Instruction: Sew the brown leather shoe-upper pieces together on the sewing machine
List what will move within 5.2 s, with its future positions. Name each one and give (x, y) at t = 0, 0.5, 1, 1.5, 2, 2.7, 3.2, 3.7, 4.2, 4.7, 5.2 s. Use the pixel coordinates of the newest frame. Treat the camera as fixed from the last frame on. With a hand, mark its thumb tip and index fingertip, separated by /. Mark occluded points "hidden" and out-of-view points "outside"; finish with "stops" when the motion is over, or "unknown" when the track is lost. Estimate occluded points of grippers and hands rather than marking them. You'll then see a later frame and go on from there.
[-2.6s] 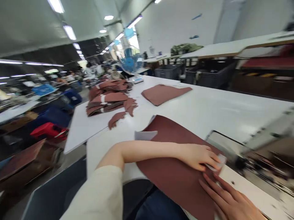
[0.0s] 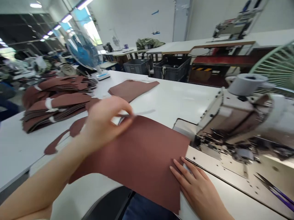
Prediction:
large brown leather panel: (147, 156) (147, 148) (150, 146) (151, 146) (155, 146) (157, 145) (156, 142) (159, 138) (160, 130) (161, 125) (161, 121)
small curved leather piece with grey backing: (136, 114) (185, 151) (185, 149) (187, 148) (192, 151) (194, 149) (195, 143) (196, 146) (194, 144) (195, 141) (196, 142)
left hand: (133, 115)/(132, 115) (178, 155)/(188, 154) (179, 154)/(188, 151) (181, 153)/(190, 152) (188, 155)/(196, 152) (184, 150)/(195, 152) (189, 145)/(195, 146) (193, 146)/(194, 151) (185, 139)/(195, 148) (191, 138)/(195, 144) (192, 140)/(191, 144)
right hand: (177, 179)/(171, 168) (178, 179)/(172, 167) (179, 180)/(173, 167) (184, 179)/(176, 167) (191, 181)/(182, 167) (191, 185)/(184, 172) (194, 180)/(187, 167) (197, 180)/(189, 171) (200, 176)/(189, 167) (199, 170)/(189, 160) (198, 167)/(189, 153)

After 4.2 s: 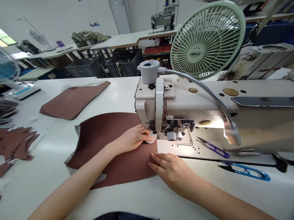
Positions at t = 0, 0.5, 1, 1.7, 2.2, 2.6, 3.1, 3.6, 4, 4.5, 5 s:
large brown leather panel: (112, 141) (113, 134) (112, 130) (107, 133) (109, 131) (109, 124) (110, 123) (111, 120) (113, 115) (118, 108) (117, 109)
left hand: (142, 137)/(153, 142) (147, 134)/(153, 137) (149, 135)/(149, 139) (149, 139)/(150, 142) (148, 139)/(150, 144) (149, 136)/(151, 141) (149, 137)/(150, 144) (150, 135)/(149, 142) (150, 138)/(156, 136) (148, 137)/(153, 138) (145, 137)/(153, 139)
right hand: (158, 168)/(150, 163) (160, 161)/(151, 155) (159, 157)/(150, 148) (154, 151)/(149, 143) (152, 158)/(147, 148) (148, 161)/(146, 144) (138, 165)/(142, 149) (140, 160)/(143, 146) (140, 157)/(142, 145) (140, 154)/(142, 142) (140, 154)/(142, 144)

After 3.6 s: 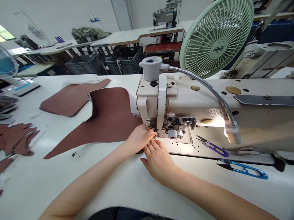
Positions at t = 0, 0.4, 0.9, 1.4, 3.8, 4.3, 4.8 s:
large brown leather panel: (111, 117) (113, 113) (119, 106) (118, 106) hidden hidden hidden
small curved leather piece with grey backing: hidden hidden hidden hidden (2, 144) (64, 124) (140, 147)
left hand: (150, 133)/(149, 140) (150, 136)/(156, 134) (148, 135)/(153, 136) (145, 135)/(153, 137) (31, 142)/(28, 143) (52, 127)/(58, 117) (137, 164)/(144, 151)
right hand: (140, 158)/(143, 144) (140, 154)/(142, 143) (140, 151)/(142, 140) (140, 152)/(142, 141) unknown

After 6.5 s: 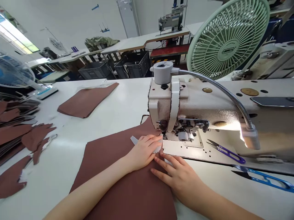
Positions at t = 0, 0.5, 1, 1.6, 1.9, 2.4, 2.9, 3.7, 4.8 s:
large brown leather panel: (126, 177) (128, 176) (128, 174) (125, 170) (126, 165) (127, 158) (126, 147) (125, 135) (126, 127)
small curved leather piece with grey backing: (154, 147) (157, 145) (157, 144) (157, 143) (157, 142) (159, 137) (160, 134) (161, 136) (162, 138)
left hand: (152, 151)/(161, 147) (156, 149)/(163, 145) (157, 148)/(163, 144) (157, 144)/(163, 143) (154, 143)/(163, 145) (158, 136)/(161, 138) (158, 134)/(161, 136) (158, 139)/(158, 142) (155, 140)/(157, 144)
right hand: (164, 177)/(153, 170) (168, 175)/(155, 167) (168, 174)/(155, 167) (165, 189)/(159, 177) (167, 181)/(161, 172) (166, 175)/(160, 165) (165, 168)/(158, 156) (165, 159)/(157, 146) (162, 150)/(157, 145)

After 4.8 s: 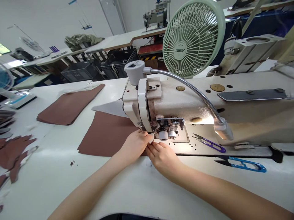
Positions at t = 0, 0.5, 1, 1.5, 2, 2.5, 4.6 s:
large brown leather panel: (111, 131) (111, 126) (111, 123) (112, 121) (111, 120) (112, 119) (104, 177)
left hand: (144, 141)/(146, 145) (144, 140)/(145, 145) (144, 139)/(146, 145) (146, 137)/(147, 142) (143, 138)/(149, 141) (143, 139)/(147, 142) outside
right hand: (150, 151)/(146, 146) (149, 164)/(144, 154) (141, 169)/(142, 150) (139, 164)/(142, 146) (142, 157)/(142, 141) (145, 158)/(143, 141) (143, 176)/(132, 172)

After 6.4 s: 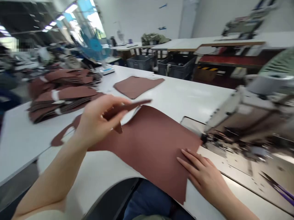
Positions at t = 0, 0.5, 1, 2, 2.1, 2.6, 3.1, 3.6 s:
large brown leather panel: (154, 147) (157, 141) (160, 139) (159, 142) (159, 143) (159, 142) (158, 140) (161, 136)
small curved leather piece with grey backing: hidden (194, 147) (194, 148) (198, 147) (198, 147) (198, 147) (199, 144) (199, 144)
right hand: (188, 169)/(178, 158) (190, 170)/(181, 161) (191, 168)/(183, 158) (198, 168)/(189, 159) (197, 168)/(189, 159) (194, 176)/(188, 163) (197, 177)/(191, 161) (198, 173)/(193, 162)

